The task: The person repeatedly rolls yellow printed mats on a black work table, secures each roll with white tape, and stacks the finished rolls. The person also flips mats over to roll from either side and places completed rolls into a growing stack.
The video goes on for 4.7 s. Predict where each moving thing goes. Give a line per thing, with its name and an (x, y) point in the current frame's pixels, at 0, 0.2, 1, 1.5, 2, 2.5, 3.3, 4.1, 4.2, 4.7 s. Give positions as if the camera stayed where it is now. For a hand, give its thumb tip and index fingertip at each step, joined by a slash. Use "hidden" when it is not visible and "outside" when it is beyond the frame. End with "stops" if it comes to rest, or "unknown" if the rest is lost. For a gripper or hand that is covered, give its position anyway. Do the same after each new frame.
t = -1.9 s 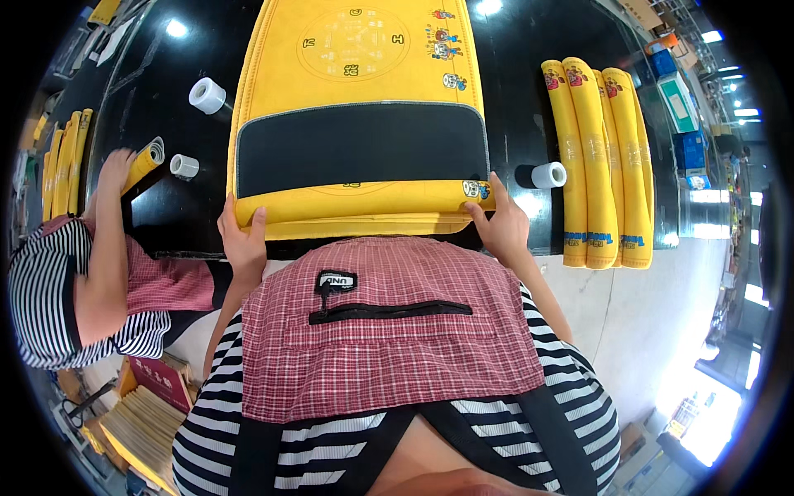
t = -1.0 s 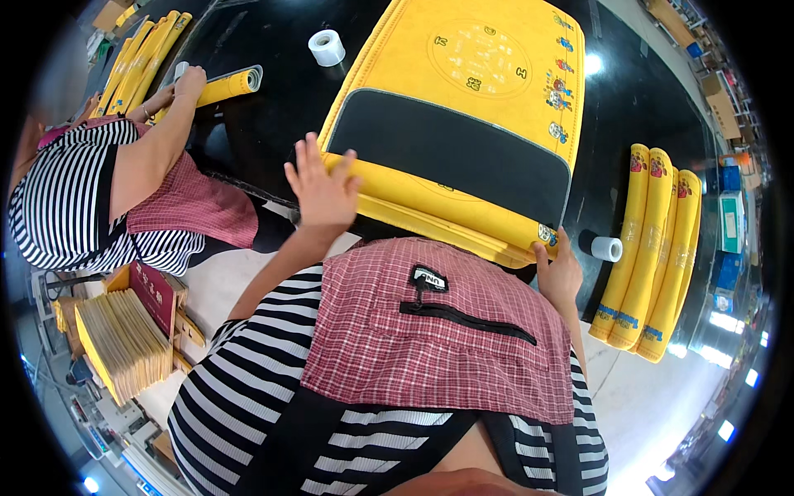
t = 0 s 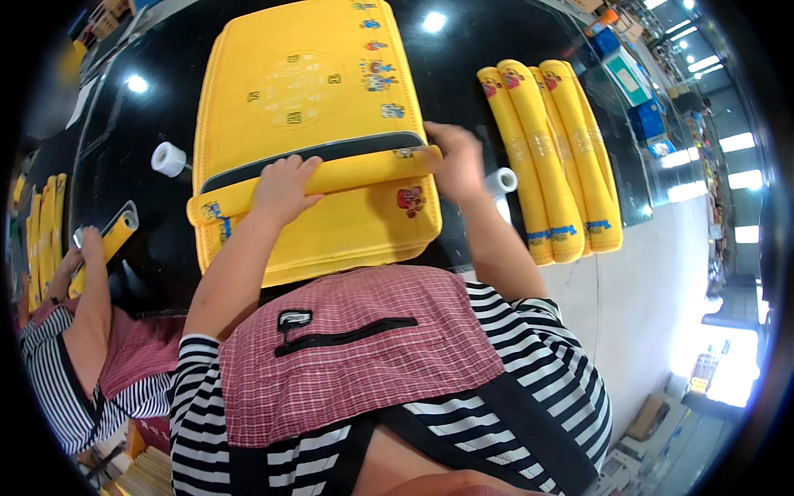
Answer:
yellow printed mat with black backing: (320, 175) (324, 176) (296, 197) (296, 208) (288, 204) (300, 197) (280, 148) (294, 191) (290, 181) (293, 102)
white tape roll: (501, 182) (501, 182) (330, 168) (322, 213) (332, 202) (319, 218) (307, 186) (336, 245) (334, 238) (310, 72)
left hand: (318, 197)/(315, 161) (317, 197)/(315, 160) (322, 202)/(309, 168) (305, 164)/(303, 157) (322, 192)/(316, 192) (277, 179)/(263, 171) (291, 173)/(290, 130) (307, 224)/(302, 193) (303, 203)/(299, 175) (307, 150)/(298, 113)
right hand: (428, 153)/(434, 132) (512, 171)/(504, 159) (324, 171)/(319, 165) (323, 208)/(340, 133) (319, 206)/(339, 125) (322, 211)/(319, 149) (310, 178)/(296, 145) (339, 239)/(319, 211) (336, 232)/(317, 202) (312, 78)/(309, 73)

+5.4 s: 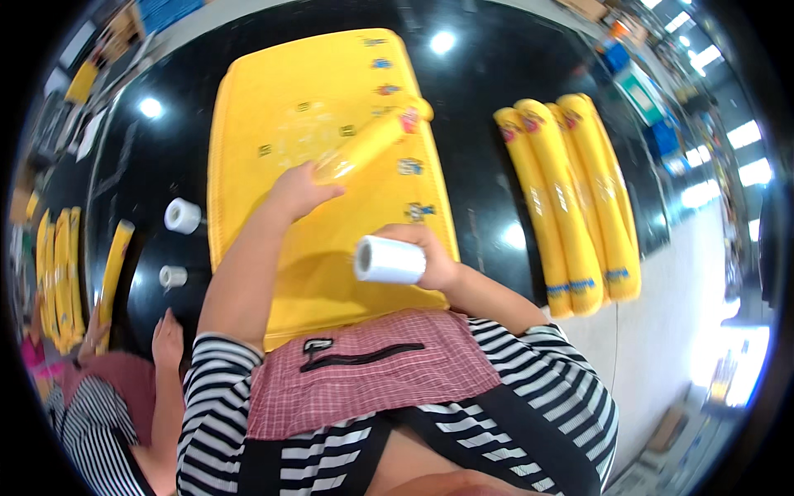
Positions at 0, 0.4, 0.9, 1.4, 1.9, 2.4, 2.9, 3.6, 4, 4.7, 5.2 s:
yellow printed mat with black backing: (341, 162) (480, 205) (609, 207) (592, 219) stops
white tape roll: (390, 260) (468, 283) (595, 234) (525, 251) (518, 249) stops
yellow printed mat with black backing: (316, 149) (316, 149) (316, 149) (316, 149) (316, 170) (314, 165) (331, 157) (300, 153) (299, 67) (327, 151) (323, 151)
left hand: (340, 195)/(321, 176) (451, 208)/(447, 186) (340, 305)/(342, 275) (265, 310)/(251, 292) (238, 300)/(228, 286) (256, 303)/(254, 293) (278, 287)/(280, 279) (132, 282)/(138, 252) unknown
right hand: (379, 271)/(367, 248) (451, 265)/(441, 242) (591, 231)/(597, 211) (541, 237)/(535, 230) (478, 243)/(481, 223) (444, 256)/(458, 241) (449, 228)/(454, 232) (525, 173)/(500, 154) unknown

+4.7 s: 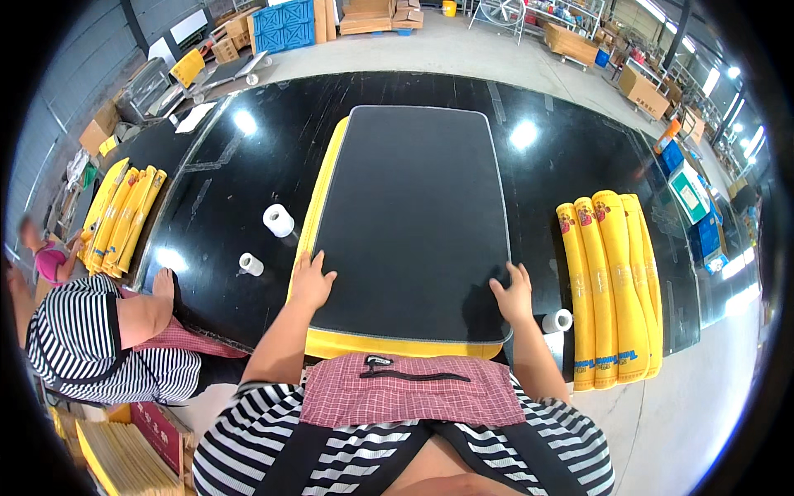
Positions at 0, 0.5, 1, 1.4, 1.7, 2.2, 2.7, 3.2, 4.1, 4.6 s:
yellow printed mat with black backing: (416, 211) (412, 210) (411, 216) (401, 225) (403, 229) (408, 211) (404, 230) (403, 241) (414, 230) (403, 231)
left hand: (335, 269)/(322, 246) (319, 291)/(299, 276) (309, 284)/(302, 281) (307, 318)/(294, 301) (309, 324)/(293, 307) (361, 299)/(357, 274) (371, 317)/(376, 297) (369, 333)/(375, 320) (381, 324)/(383, 322) (380, 321)/(372, 318)
right hand: (493, 281)/(509, 262) (502, 291)/(514, 275) (500, 310)/(510, 289) (487, 340)/(488, 324) (488, 346)/(488, 329) (479, 301)/(494, 271) (440, 318)/(435, 301) (434, 338)/(422, 324) (434, 329)/(431, 324) (439, 328)/(448, 323)

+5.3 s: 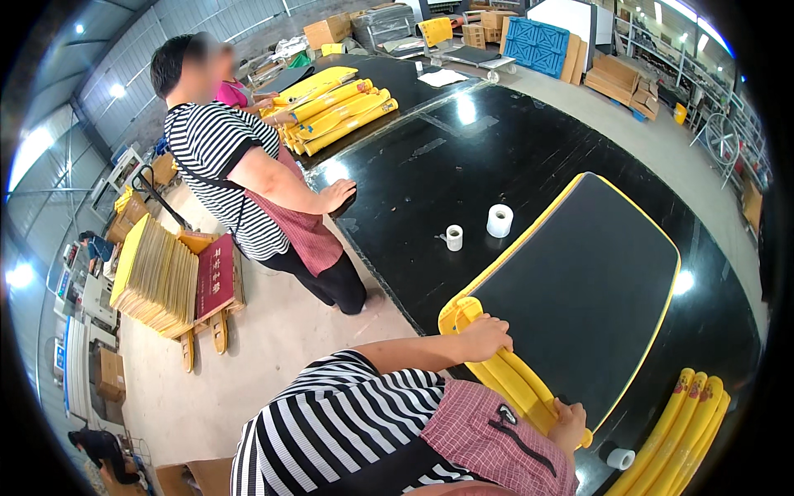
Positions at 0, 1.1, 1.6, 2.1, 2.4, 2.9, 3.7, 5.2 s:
yellow printed mat with black backing: (578, 298) (578, 298) (574, 315) (572, 317) (579, 306) (578, 301) (592, 284) (565, 319)
left hand: (500, 346)/(506, 349) (486, 331)/(488, 329) (482, 325)/(474, 319) (476, 328)/(482, 321) (489, 309)/(488, 307) (507, 346)/(520, 310) (557, 299)/(557, 287) (475, 321)/(472, 305)
right hand: (559, 414)/(557, 405) (572, 420)/(571, 417) (569, 426)/(572, 422) (570, 431)/(574, 418) (584, 412)/(587, 405) (562, 410)/(590, 390) (580, 366)/(613, 349) (578, 434)/(590, 428)

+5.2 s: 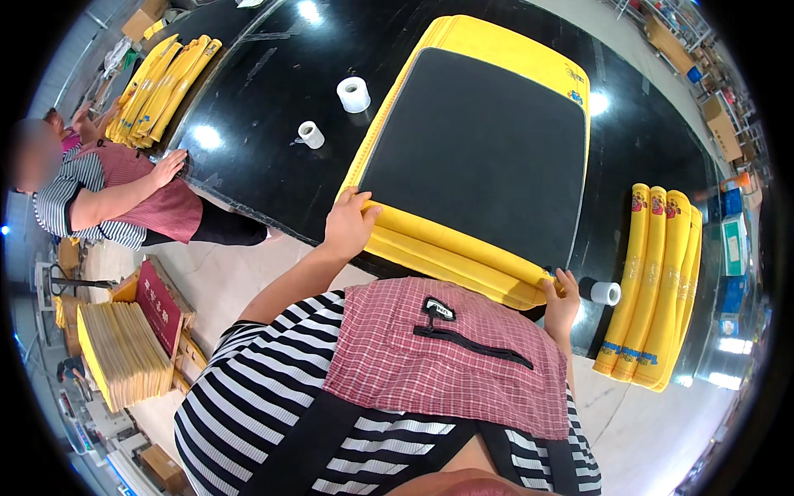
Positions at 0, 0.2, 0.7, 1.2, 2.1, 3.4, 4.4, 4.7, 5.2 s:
yellow printed mat with black backing: (474, 167) (472, 167) (482, 150) (499, 133) (472, 214) (465, 223) (496, 159) (497, 159) (474, 245)
left hand: (375, 209)/(366, 194) (380, 206)/(370, 191) (489, 182)/(482, 142) (477, 155)/(478, 131) (382, 208)/(371, 194) (379, 205)/(363, 183) (495, 176)/(496, 150) (479, 175)/(483, 145) (452, 261)/(462, 229)
right hand: (547, 282)/(558, 271) (534, 282)/(550, 261) (539, 179)/(541, 165) (516, 167)/(524, 144) (563, 288)/(579, 278) (539, 294)/(560, 271) (510, 188)/(527, 163) (502, 187)/(517, 164) (508, 273)/(523, 246)

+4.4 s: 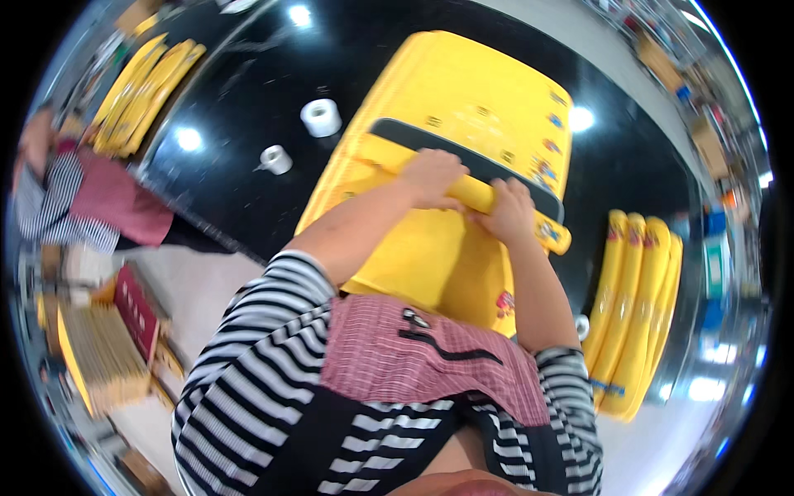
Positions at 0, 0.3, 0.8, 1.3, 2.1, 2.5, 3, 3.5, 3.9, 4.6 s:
white tape roll: (581, 326) (581, 326) (581, 326) (581, 326) (581, 326) (581, 326) (581, 326) (589, 277) (463, 252) (463, 249)
yellow printed mat with black backing: (459, 184) (460, 184) (433, 275) (433, 271) (425, 276) (430, 273) (433, 267) (436, 262) (427, 259) (431, 265)
left hand: (458, 201)/(460, 174) (441, 201)/(446, 169) (412, 291)/(421, 259) (410, 284)/(420, 253) (337, 243)/(320, 226) (372, 261)/(373, 236) (411, 284)/(437, 252) (436, 286)/(453, 254) (436, 287)/(433, 261) (453, 258)/(465, 240)
right hand: (473, 214)/(492, 187) (466, 213)/(481, 188) (469, 303)/(485, 275) (530, 316)/(545, 292) (532, 312)/(541, 296) (533, 303)/(546, 289) (593, 295)/(593, 278) (591, 271)/(588, 265) (463, 243)/(456, 236) (451, 235)/(444, 232)

